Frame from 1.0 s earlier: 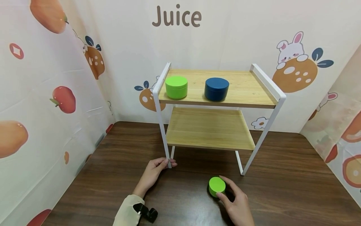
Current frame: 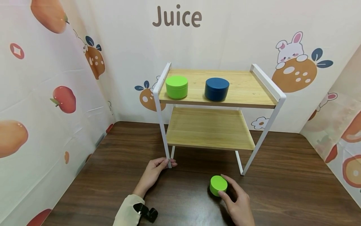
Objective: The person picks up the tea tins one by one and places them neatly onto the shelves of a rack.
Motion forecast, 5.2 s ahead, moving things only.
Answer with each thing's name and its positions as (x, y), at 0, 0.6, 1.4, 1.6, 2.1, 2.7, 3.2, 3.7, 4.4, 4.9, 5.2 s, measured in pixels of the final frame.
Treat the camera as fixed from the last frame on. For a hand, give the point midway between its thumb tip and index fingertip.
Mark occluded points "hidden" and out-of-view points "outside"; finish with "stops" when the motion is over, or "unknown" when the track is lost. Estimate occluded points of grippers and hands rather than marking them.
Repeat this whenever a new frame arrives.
green round tea tin: (218, 185) (220, 185) (221, 184) (221, 184) (222, 182) (224, 179) (226, 174) (228, 172) (234, 164) (236, 161) (239, 159)
right hand: (220, 183) (222, 183) (223, 182) (224, 182) (224, 181) (227, 177) (230, 174) (233, 170) (238, 163) (241, 160) (244, 157)

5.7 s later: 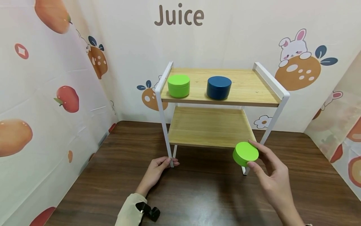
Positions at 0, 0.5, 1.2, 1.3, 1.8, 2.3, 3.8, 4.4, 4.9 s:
green round tea tin: (245, 154) (251, 148) (257, 140) (259, 138) (269, 126) (286, 111) (261, 87) stops
right hand: (251, 153) (257, 147) (264, 138) (265, 136) (276, 123) (293, 107) (266, 80) stops

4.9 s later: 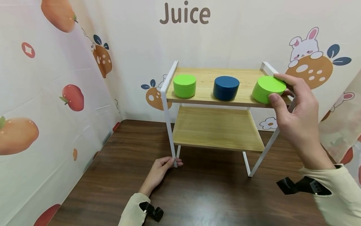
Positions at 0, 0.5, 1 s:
right hand: (275, 83) (277, 84) (285, 107)

